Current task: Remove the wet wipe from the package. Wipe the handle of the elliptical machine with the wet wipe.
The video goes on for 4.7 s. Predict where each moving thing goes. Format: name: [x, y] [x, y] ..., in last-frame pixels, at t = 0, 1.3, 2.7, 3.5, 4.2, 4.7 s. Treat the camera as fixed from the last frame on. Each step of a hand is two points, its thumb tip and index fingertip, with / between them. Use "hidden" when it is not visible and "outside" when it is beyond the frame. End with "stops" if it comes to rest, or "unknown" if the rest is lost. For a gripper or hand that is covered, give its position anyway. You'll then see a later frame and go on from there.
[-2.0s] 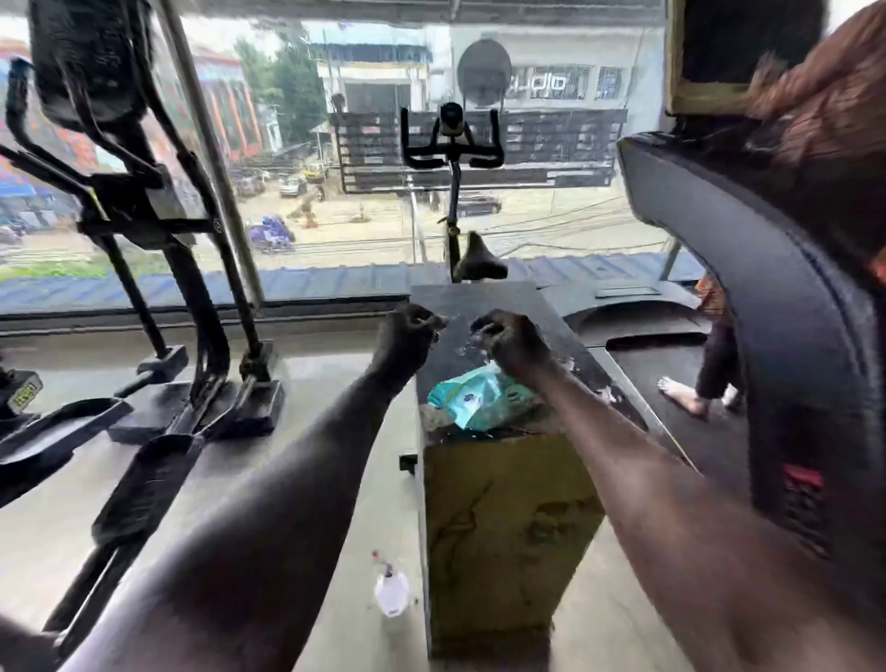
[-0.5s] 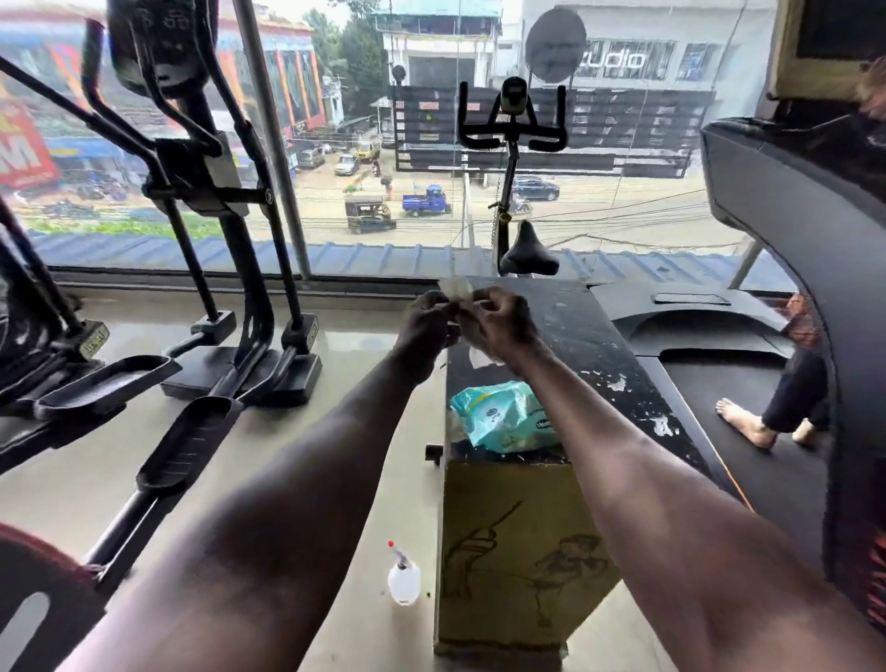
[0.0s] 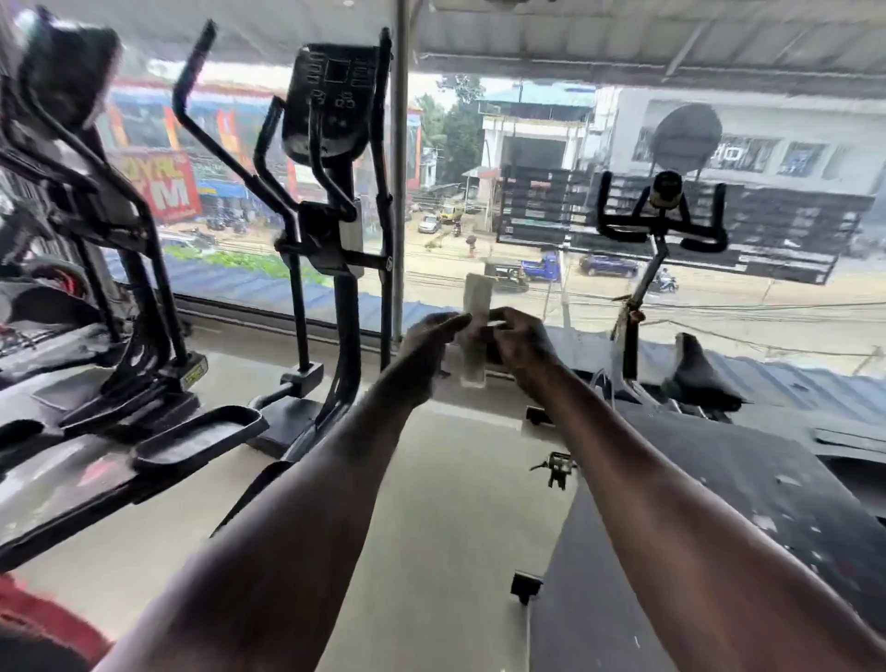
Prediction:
white wet wipe: [475, 330] [397, 90] [390, 47] hidden hidden hidden
left hand: [472, 326]/[469, 327] [380, 71]/[384, 70] [372, 47]/[382, 52] [367, 53]/[377, 55] [366, 62]/[379, 64] [364, 73]/[375, 77]
right hand: [481, 334]/[474, 324] [401, 82]/[401, 70] [394, 52]/[388, 46] [379, 58]/[378, 62] [378, 81]/[373, 80] [377, 88]/[372, 89]

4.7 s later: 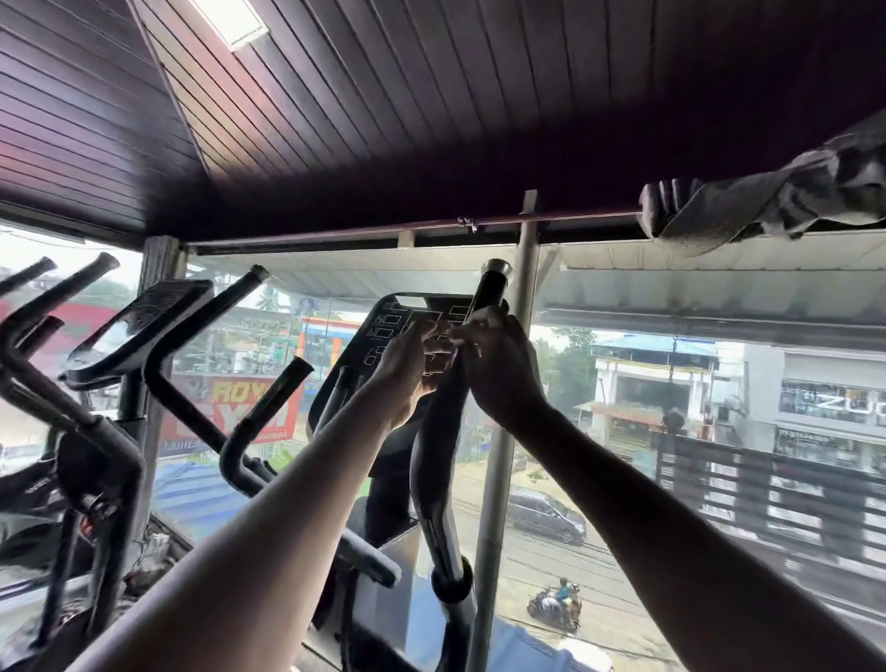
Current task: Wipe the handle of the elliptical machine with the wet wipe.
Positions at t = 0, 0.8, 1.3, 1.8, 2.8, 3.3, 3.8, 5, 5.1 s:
white wet wipe: hidden hidden [427, 419] [408, 448] hidden hidden hidden [409, 517] [418, 488]
left hand: [430, 321]/[456, 330] [411, 387]/[444, 388] [405, 418]/[438, 417] [402, 434]/[431, 434] [398, 385]/[426, 380] [410, 366]/[436, 359] [423, 341]/[450, 338] [393, 475]/[405, 470] [389, 486]/[398, 484]
right hand: [454, 354]/[442, 354] [424, 441]/[412, 442] [438, 438]/[427, 425] [415, 480]/[406, 468] [422, 420]/[417, 421] [448, 375]/[438, 385] [457, 329]/[454, 328] [419, 520]/[412, 504] [423, 501]/[418, 490]

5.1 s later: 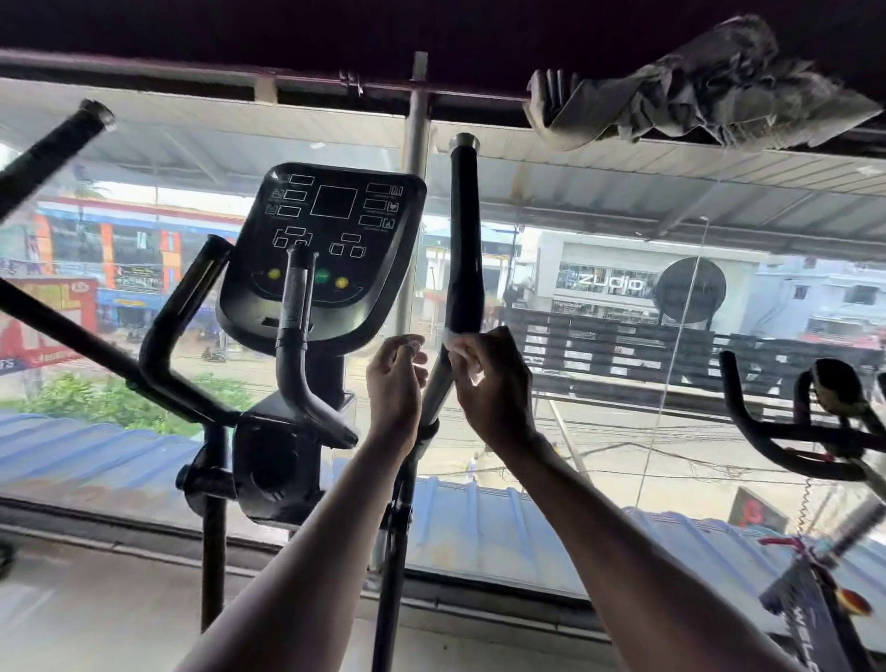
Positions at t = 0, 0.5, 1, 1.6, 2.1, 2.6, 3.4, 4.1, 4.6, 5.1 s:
white wet wipe: [455, 342] [440, 364] [447, 393] [428, 409] [448, 387] [447, 402] [417, 418] [426, 427] hidden hidden
left hand: [410, 349]/[425, 344] [437, 363]/[439, 365] [430, 375]/[434, 362] [417, 393]/[420, 387] [402, 395]/[408, 396] [407, 392]/[415, 392] [405, 399]/[413, 395] [407, 415]/[417, 405] [412, 416]/[424, 406] [404, 410]/[419, 406]
right hand: [460, 352]/[456, 343] [446, 373]/[449, 374] [459, 390]/[464, 376] [438, 410]/[445, 409] [441, 395]/[452, 391] [436, 407]/[436, 405] [410, 415]/[421, 423] [427, 428]/[439, 421] [447, 401]/[436, 400] [424, 422]/[418, 404]

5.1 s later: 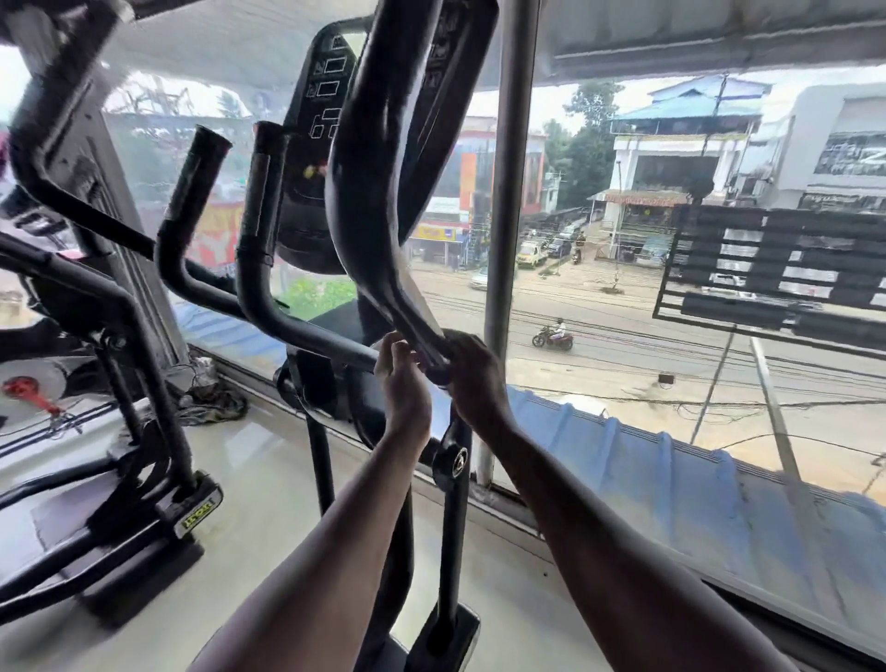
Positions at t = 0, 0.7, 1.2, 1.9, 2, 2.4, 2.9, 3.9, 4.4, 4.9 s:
white wet wipe: hidden hidden hidden hidden hidden hidden hidden [397, 161] [401, 118] [403, 173]
left hand: [401, 346]/[419, 343] [400, 332]/[399, 319] [378, 340]/[388, 341] [369, 295]/[378, 282] [366, 295]/[365, 280] [342, 278]/[334, 234] [363, 262]/[322, 234] [373, 189]/[373, 145] [383, 85]/[400, 61] [380, 44]/[397, 69]
right hand: [429, 364]/[425, 339] [432, 326]/[417, 295] [440, 320]/[411, 292] [435, 298]/[400, 292] [412, 271]/[380, 282] [431, 276]/[380, 243] [422, 263]/[387, 252] [403, 183]/[397, 159] [410, 144]/[409, 125] [403, 186]/[414, 151]

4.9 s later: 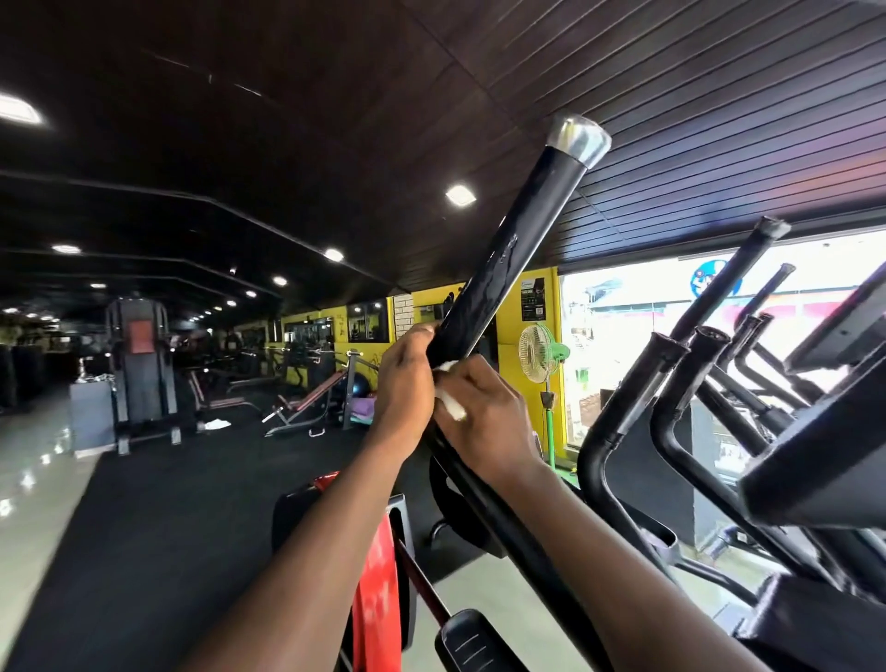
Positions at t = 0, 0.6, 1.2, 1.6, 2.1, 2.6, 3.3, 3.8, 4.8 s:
white wet wipe: [448, 392] [504, 267] [516, 272] [547, 259] [554, 212] [598, 176] [563, 125] [544, 246] [483, 344]
left hand: [426, 331]/[453, 335] [436, 298]/[475, 311] [488, 222]/[510, 242] [511, 196]/[538, 208] [518, 195]/[549, 213] [555, 146]/[574, 176] [528, 160]/[548, 176] [517, 193]/[547, 200] [455, 318]/[472, 339]
right hand: [436, 399]/[431, 381] [500, 267]/[494, 243] [511, 282]/[493, 252] [537, 269]/[544, 259] [558, 198]/[557, 170] [589, 187]/[592, 174] [586, 135]/[562, 108] [553, 247]/[529, 231] [489, 341]/[480, 318]

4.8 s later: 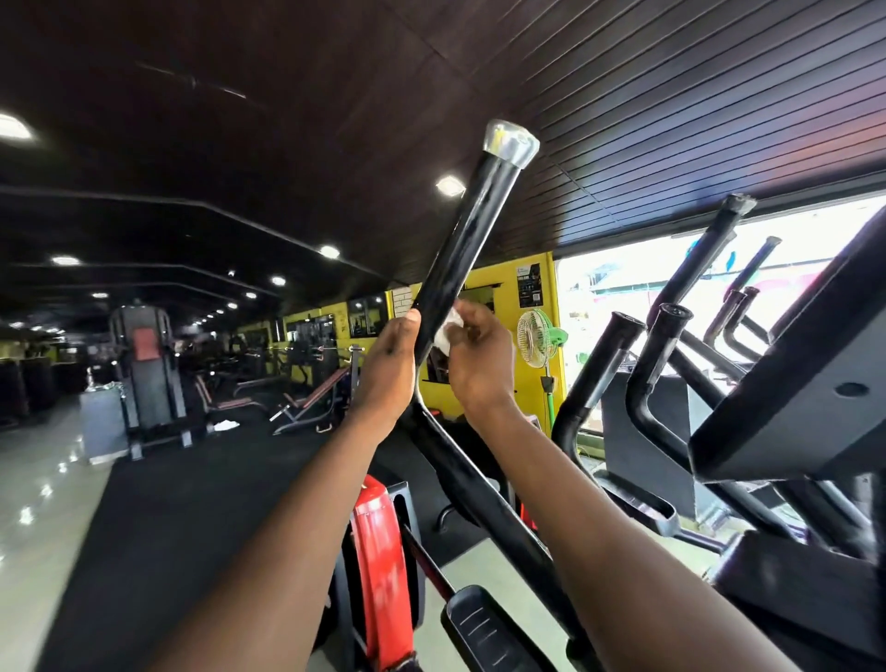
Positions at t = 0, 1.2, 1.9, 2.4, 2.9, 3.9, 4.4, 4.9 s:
white wet wipe: [447, 331] hidden hidden [545, 565] [434, 491] [250, 524] [216, 472] [202, 450]
left hand: [418, 309]/[436, 327] [447, 453]/[475, 459] [503, 535]/[521, 544] [524, 578]/[543, 584] [426, 508]/[439, 512] [241, 519]/[237, 515] [217, 471]/[213, 465] [198, 446]/[196, 443]
right hand: [453, 328]/[443, 307] [472, 492]/[463, 465] [539, 587]/[535, 547] [545, 591]/[543, 545] [442, 538]/[428, 505] [251, 514]/[248, 513] [220, 470]/[222, 466] [208, 442]/[206, 445]

